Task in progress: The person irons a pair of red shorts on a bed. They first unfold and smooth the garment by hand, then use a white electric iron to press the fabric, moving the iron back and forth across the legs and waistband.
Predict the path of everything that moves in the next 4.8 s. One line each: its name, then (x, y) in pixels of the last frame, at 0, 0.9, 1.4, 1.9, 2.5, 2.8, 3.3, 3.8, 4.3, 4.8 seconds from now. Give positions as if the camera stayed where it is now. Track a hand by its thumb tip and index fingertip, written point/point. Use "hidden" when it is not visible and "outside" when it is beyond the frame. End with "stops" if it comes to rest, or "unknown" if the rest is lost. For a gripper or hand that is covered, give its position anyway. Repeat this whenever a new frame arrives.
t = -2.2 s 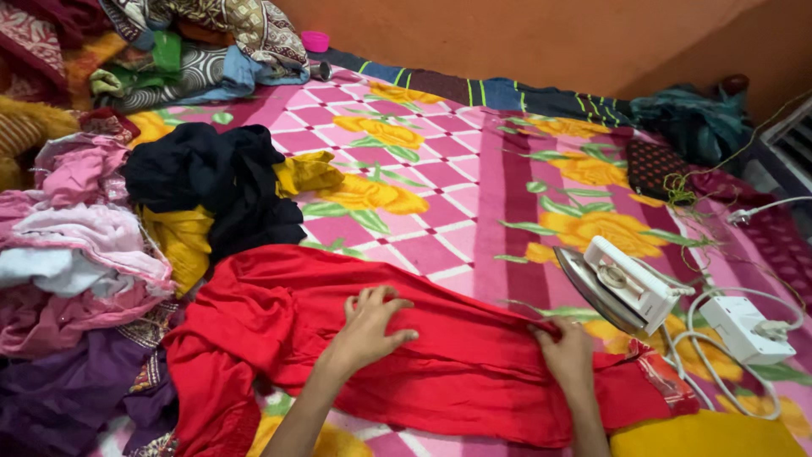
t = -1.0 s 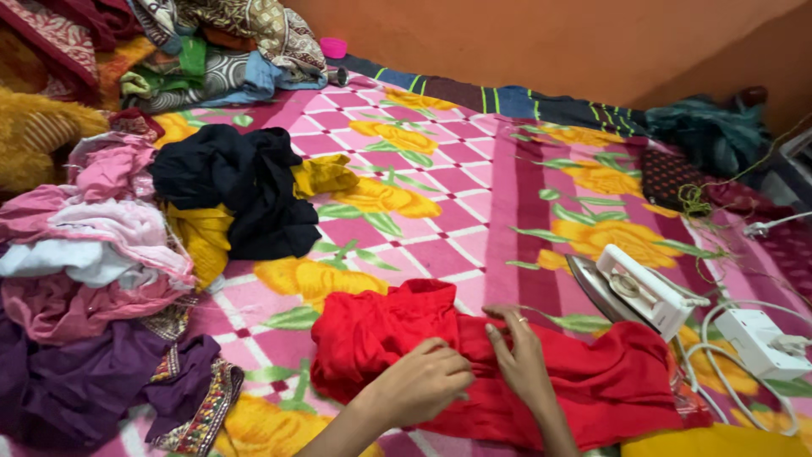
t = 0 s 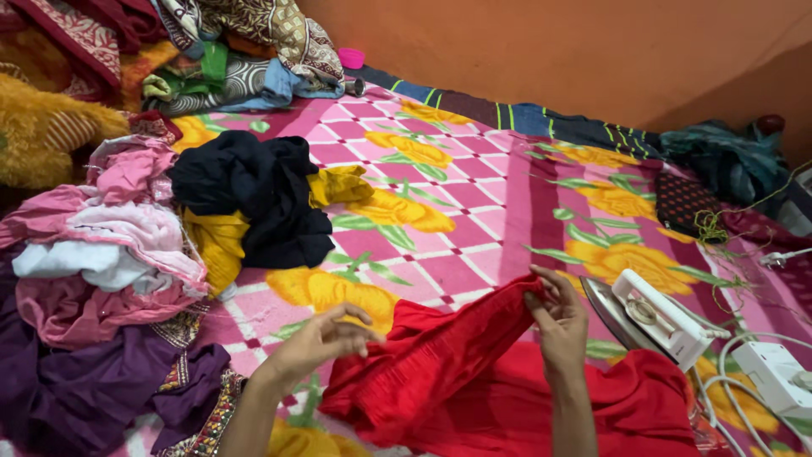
red trousers: (488, 381) (507, 380) (507, 382) (487, 395) (483, 383) (485, 381) (481, 384) (511, 393) (421, 369) (421, 362)
left hand: (363, 343)/(367, 328) (442, 447)/(464, 382) (417, 324)/(415, 308) (374, 281)/(376, 289) (389, 302)/(374, 279) (377, 278)/(362, 259) (394, 295)/(381, 288) (411, 305)/(387, 292) (170, 265)/(145, 262) (187, 260)/(167, 255)
right hand: (525, 295)/(533, 271) (562, 304)/(585, 288) (592, 311)/(600, 289) (540, 335)/(538, 322) (541, 332)/(550, 323) (557, 314)/(571, 300) (526, 308)/(543, 310) (405, 348)/(421, 319) (464, 383)/(488, 323) (606, 410)/(604, 372)

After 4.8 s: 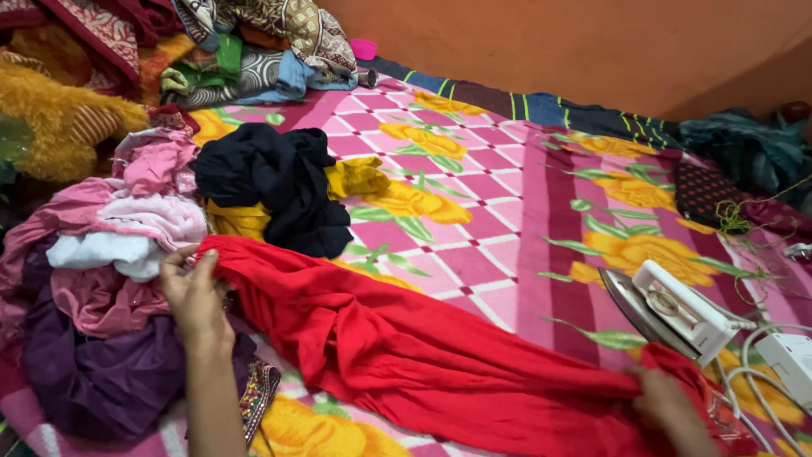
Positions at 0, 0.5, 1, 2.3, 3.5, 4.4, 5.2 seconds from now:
red trousers: (438, 355) (473, 335) (455, 328) (443, 349) (458, 364) (420, 375) (418, 369)
left hand: (211, 253)/(191, 248) (274, 254)/(263, 243) (217, 268)/(217, 253) (183, 247)/(175, 231) (282, 276)/(282, 255) (217, 250)/(199, 240) (177, 245)/(171, 247)
right hand: (623, 405)/(620, 367) (682, 362)/(695, 324) (507, 298)/(504, 289) (518, 410)/(515, 395) (511, 357)/(515, 349) (437, 318)/(453, 291) (532, 384)/(536, 384)

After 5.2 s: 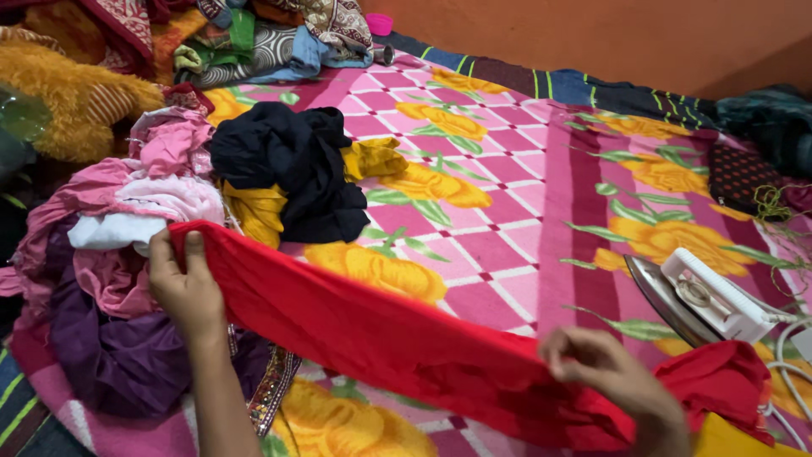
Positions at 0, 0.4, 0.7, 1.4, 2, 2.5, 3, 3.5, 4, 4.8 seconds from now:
red trousers: (438, 355) (441, 359) (439, 351) (439, 348) (435, 350) (588, 219) (507, 325) (512, 327) (488, 310) (461, 315)
left hand: (194, 229)/(188, 231) (193, 235)/(192, 230) (181, 234)/(180, 227) (168, 240)/(157, 225) (160, 238)/(152, 228) (336, 146)/(336, 134) (287, 315)/(302, 305) (347, 258)/(324, 260) (314, 249)/(306, 249) (260, 220)/(257, 215)
right hand: (554, 372)/(558, 372) (502, 362)/(500, 352) (459, 394)/(461, 383) (459, 409)/(452, 396) (453, 370)/(454, 360) (729, 218)/(720, 206) (578, 392)/(564, 378) (575, 395)/(573, 387) (562, 297)/(566, 287) (641, 281)/(642, 288)

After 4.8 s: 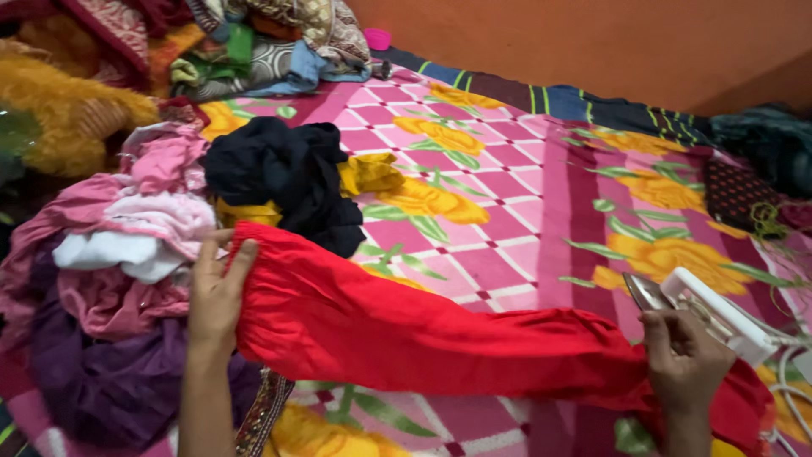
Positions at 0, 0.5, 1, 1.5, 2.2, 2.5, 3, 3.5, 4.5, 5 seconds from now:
red trousers: (463, 345) (451, 357) (439, 358) (439, 355) (441, 364) (440, 368) (422, 364) (440, 357) (435, 374) (452, 361)
left hand: (252, 241)/(249, 235) (240, 279)/(233, 247) (206, 257)/(188, 236) (195, 258)/(164, 232) (198, 262)/(170, 234) (221, 250)/(201, 229) (193, 258)/(161, 226) (209, 258)/(177, 224) (210, 257)/(168, 239) (235, 253)/(199, 224)
right hand: (652, 310)/(652, 317) (533, 323)/(535, 305) (560, 369)/(566, 321) (584, 376)/(594, 369) (470, 371)/(473, 357) (456, 433)/(460, 419) (428, 334)/(425, 322) (486, 316)/(490, 278) (453, 376)/(443, 383) (520, 318)/(521, 297)

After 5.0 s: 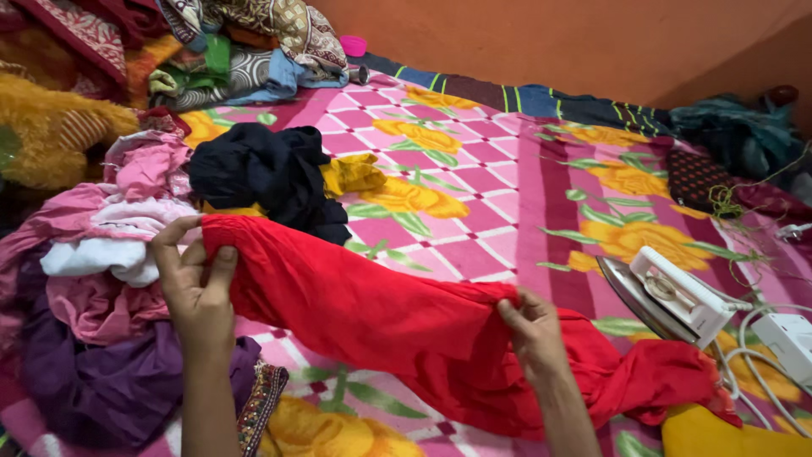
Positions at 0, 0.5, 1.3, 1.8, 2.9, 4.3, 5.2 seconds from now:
red trousers: (438, 340) (475, 326) (551, 343) (541, 334) (524, 333) (529, 351) (548, 360)
left hand: (230, 248)/(195, 222) (261, 272)/(208, 214) (405, 340)/(392, 316) (375, 288)/(366, 263) (405, 294)/(395, 291) (396, 312)/(398, 301) (422, 380)/(427, 334)
right hand: (500, 300)/(500, 281) (641, 281)/(639, 276) (649, 283)/(660, 273) (671, 287)/(682, 277) (606, 292)/(588, 278) (626, 288)/(636, 287) (513, 331)/(483, 317)

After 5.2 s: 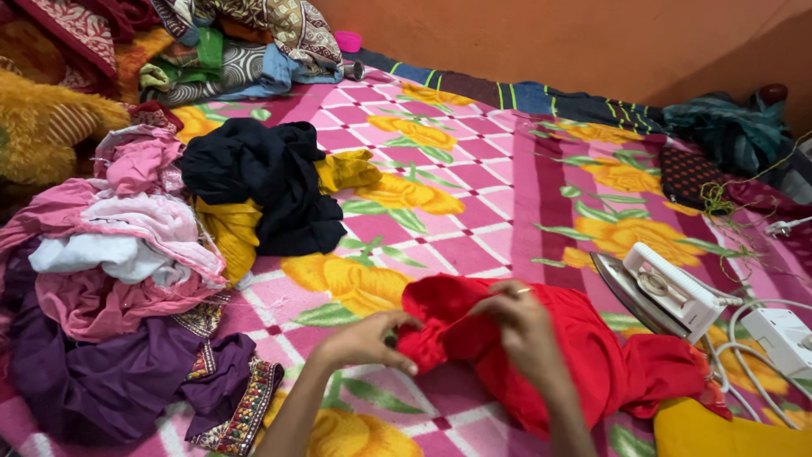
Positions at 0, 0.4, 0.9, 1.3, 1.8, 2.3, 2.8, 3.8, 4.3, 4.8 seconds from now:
red trousers: (539, 353) (535, 334) (511, 316) (511, 304) (476, 325) (492, 342) (409, 325) (443, 362) (442, 358) (436, 344)
left hand: (413, 373)/(418, 327) (407, 301)/(379, 292) (356, 256)/(354, 251) (367, 268)/(355, 240) (352, 260)/(337, 246) (334, 256)/(308, 237) (181, 240)/(136, 235) (229, 250)/(210, 236) (223, 252)/(203, 239) (221, 252)/(203, 239)
right hand: (504, 323)/(475, 310) (598, 292)/(573, 268) (568, 258)/(577, 228) (648, 166)/(674, 158) (526, 210)/(544, 207) (393, 297)/(382, 260) (516, 373)/(523, 352) (618, 324)/(624, 316) (537, 316)/(532, 310) (526, 329)/(529, 316)

